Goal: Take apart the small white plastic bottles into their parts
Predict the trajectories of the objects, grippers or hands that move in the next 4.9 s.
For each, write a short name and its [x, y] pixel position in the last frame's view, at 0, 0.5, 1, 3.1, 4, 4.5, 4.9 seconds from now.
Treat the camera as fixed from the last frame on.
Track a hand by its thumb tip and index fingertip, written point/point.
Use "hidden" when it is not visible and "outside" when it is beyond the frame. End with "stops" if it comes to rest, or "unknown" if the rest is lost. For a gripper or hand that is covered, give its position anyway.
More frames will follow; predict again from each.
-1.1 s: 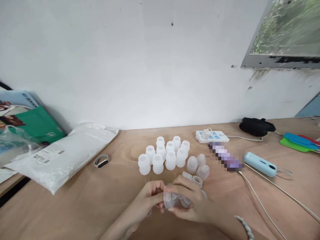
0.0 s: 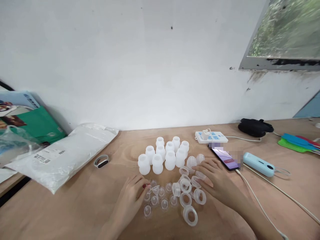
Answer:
clear plastic screw ring: [177, 189] [177, 189] [177, 189] [177, 189] [176, 182] [172, 180] [172, 179]
clear silicone nipple: [154, 185] [154, 185] [154, 185] [154, 185] [153, 186] [172, 179] [172, 179]
clear plastic screw ring: [190, 215] [191, 219] [185, 199] [188, 200] [188, 200] hidden hidden
clear plastic screw ring: [186, 199] [186, 199] [185, 189] [183, 199] stops
left hand: [149, 184]/[150, 190] [141, 179]/[144, 182] [138, 180]/[141, 182] [136, 176]/[139, 173] [153, 184]/[156, 185] [171, 182]/[171, 178] [171, 178]/[165, 171]
right hand: [197, 177]/[192, 173] [190, 233]/[189, 213] [189, 195]/[183, 187] unknown

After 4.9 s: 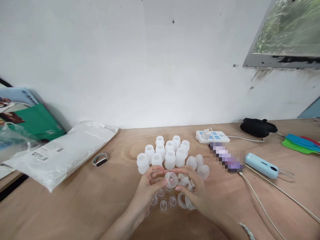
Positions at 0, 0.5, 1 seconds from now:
clear plastic screw ring: [171, 180] [170, 188] [165, 201]
clear silicone nipple: [171, 179] [175, 188] [172, 197]
left hand: [170, 179]/[164, 171] [177, 200]/[172, 178] [170, 213]/[166, 195]
right hand: [175, 184]/[173, 174] [176, 187]/[175, 192] [177, 194]/[179, 200]

